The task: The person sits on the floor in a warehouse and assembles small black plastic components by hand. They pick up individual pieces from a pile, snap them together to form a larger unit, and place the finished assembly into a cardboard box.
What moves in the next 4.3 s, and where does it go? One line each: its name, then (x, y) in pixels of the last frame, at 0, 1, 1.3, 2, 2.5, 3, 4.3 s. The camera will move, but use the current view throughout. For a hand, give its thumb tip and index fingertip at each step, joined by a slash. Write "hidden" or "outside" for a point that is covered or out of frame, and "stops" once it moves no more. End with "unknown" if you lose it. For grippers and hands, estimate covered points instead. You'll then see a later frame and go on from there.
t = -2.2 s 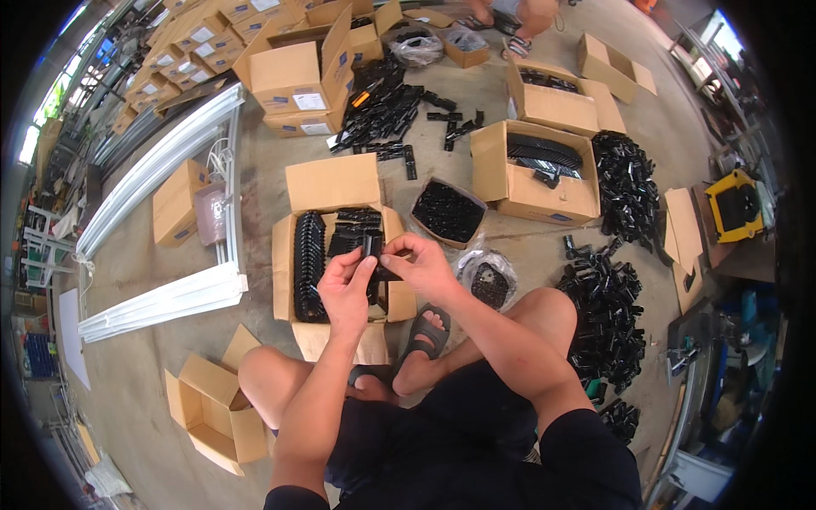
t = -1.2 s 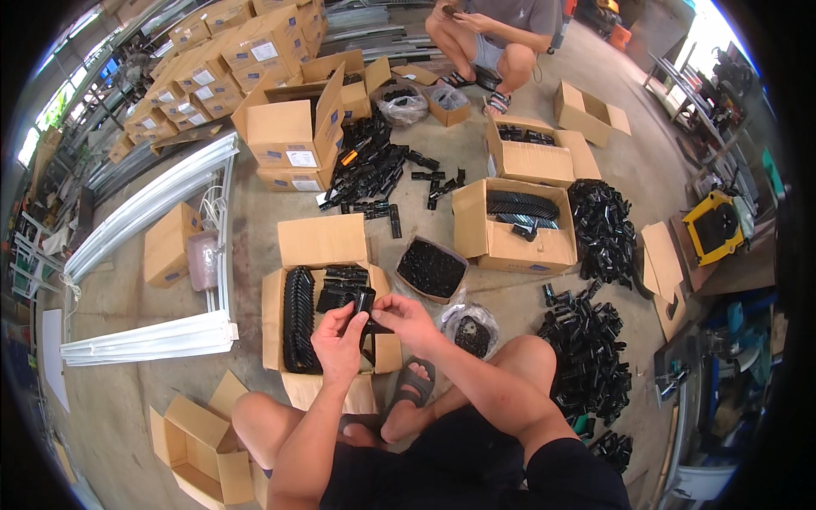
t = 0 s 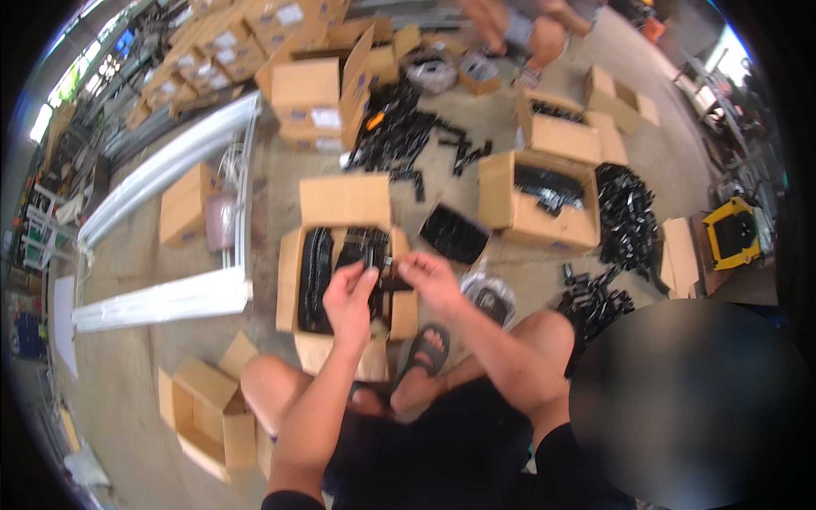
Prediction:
black T-shaped pipe joint: (381, 274) (414, 235) (554, 261) (580, 430) hidden hidden hidden
left hand: (372, 274)/(365, 264) (350, 264)/(361, 262) (391, 294)/(395, 291) (374, 338)/(376, 333) (320, 393)/(320, 368) (251, 416)/(247, 387) (293, 357)/(282, 337)
right hand: (401, 264)/(395, 267) (427, 242)/(430, 227) (558, 271)/(563, 258) (581, 433)/(584, 431) (641, 396)/(639, 394) (580, 350)/(582, 336) (411, 379)/(408, 368)

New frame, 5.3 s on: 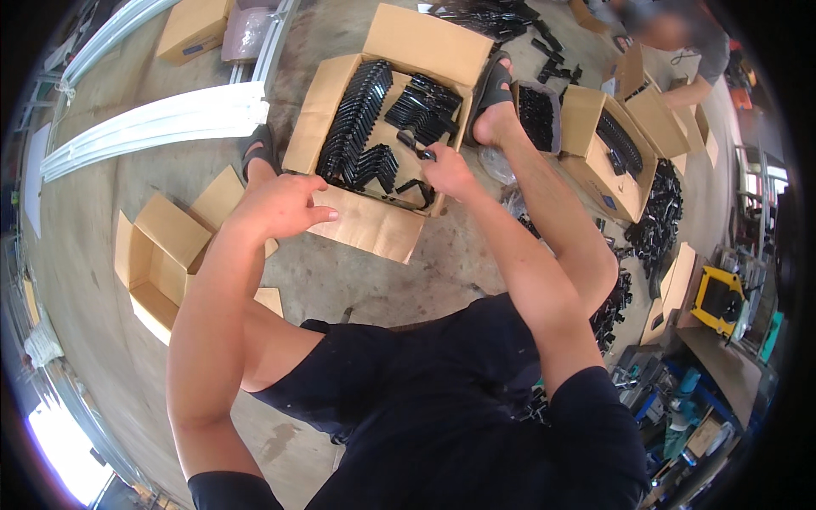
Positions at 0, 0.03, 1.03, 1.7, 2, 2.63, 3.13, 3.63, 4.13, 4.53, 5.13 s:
black angled joint half: hidden hidden (352, 165) (346, 143) (390, 142) (449, 144) (436, 126) (471, 134) (465, 142) (495, 161) (487, 153)
black angled joint half: (416, 187) (416, 187) (416, 187) (433, 154) (443, 135) (484, 150) (468, 150) (530, 179) (515, 179) (512, 192) (524, 175)
left hand: (333, 212)/(319, 192) (333, 212)/(319, 192) (367, 179)/(345, 162) (322, 120)/(358, 115) (372, 117)/(400, 121) (446, 136)/(469, 145) (457, 143)/(458, 129) (500, 167)/(500, 141) (488, 178)/(488, 148) (503, 197)/(504, 141) (497, 189)/(496, 161)
right hand: (426, 161)/(429, 150) (430, 160)/(431, 146) (399, 143)/(402, 143) (406, 175)/(410, 173) (438, 143)/(435, 132) (464, 159)/(464, 140) (481, 154)/(472, 129) (527, 189)/(525, 150) (505, 180)/(497, 144) (510, 172)/(495, 159) (511, 186)/(513, 150)

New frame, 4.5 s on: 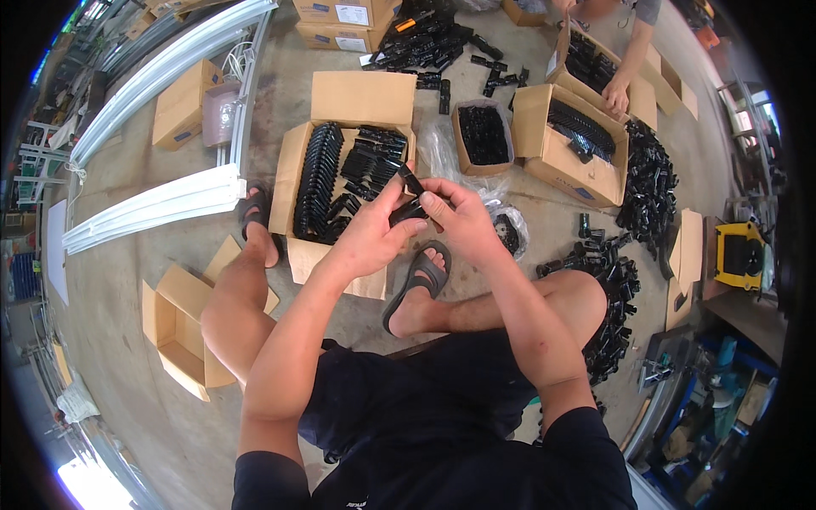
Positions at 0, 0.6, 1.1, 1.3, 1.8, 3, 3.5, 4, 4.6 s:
black angled joint half: (408, 191) (395, 186) (397, 185) (393, 185) (355, 167) (377, 215) (367, 224) (364, 202) (324, 179)
black angled joint half: (426, 214) (431, 197) (431, 202) (417, 199) (400, 176) (410, 227) (406, 238) (379, 196) (371, 172)
small black bolt: hidden hidden hidden hidden hidden hidden hidden (460, 111) (378, 199)
left hand: (420, 221)/(414, 171) (413, 216)/(410, 190) (413, 222)/(414, 199) (408, 214)/(408, 194) (371, 195)/(379, 183) (387, 231)/(393, 234) (383, 241)/(389, 238) (373, 209)/(362, 188) (346, 197)/(354, 182)
right hand: (422, 197)/(414, 188) (423, 209)/(419, 177) (422, 212)/(420, 189) (433, 192)/(432, 175) (462, 224)/(476, 226) (478, 151)/(479, 153) (477, 149)/(478, 150) (465, 118)/(463, 111) (395, 201)/(395, 193)

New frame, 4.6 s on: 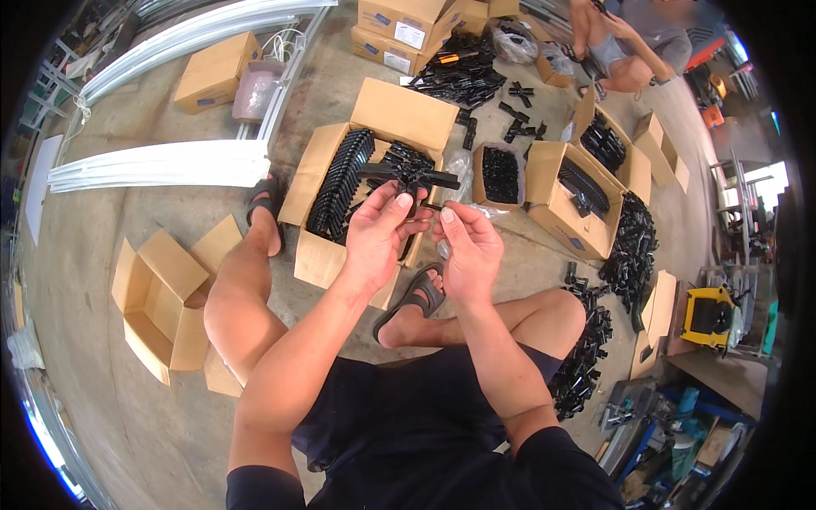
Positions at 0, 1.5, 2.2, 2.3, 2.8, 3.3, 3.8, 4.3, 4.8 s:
black angled joint half: (386, 176) (432, 196) (416, 192) (413, 192) (401, 189) (369, 156) (365, 156) (404, 168) (418, 166)
black angled joint half: (431, 181) (444, 190) (437, 188) (436, 188) (432, 188) (410, 164) (400, 160) (441, 178) (454, 181)
left hand: (405, 198)/(412, 186) (437, 213)/(426, 178) (430, 220)/(425, 179) (429, 221)/(423, 182) (415, 193)/(405, 177) (381, 174)/(375, 167) (369, 166)/(372, 163) (409, 185)/(406, 179) (427, 189)/(420, 179)
right hand: (449, 212)/(448, 205) (457, 211)/(455, 201) (445, 209)/(439, 199) (446, 210)/(438, 199) (470, 211)/(468, 206) (467, 242)/(469, 244) (460, 228)/(462, 229) (475, 182)/(465, 174) (484, 182)/(477, 175)

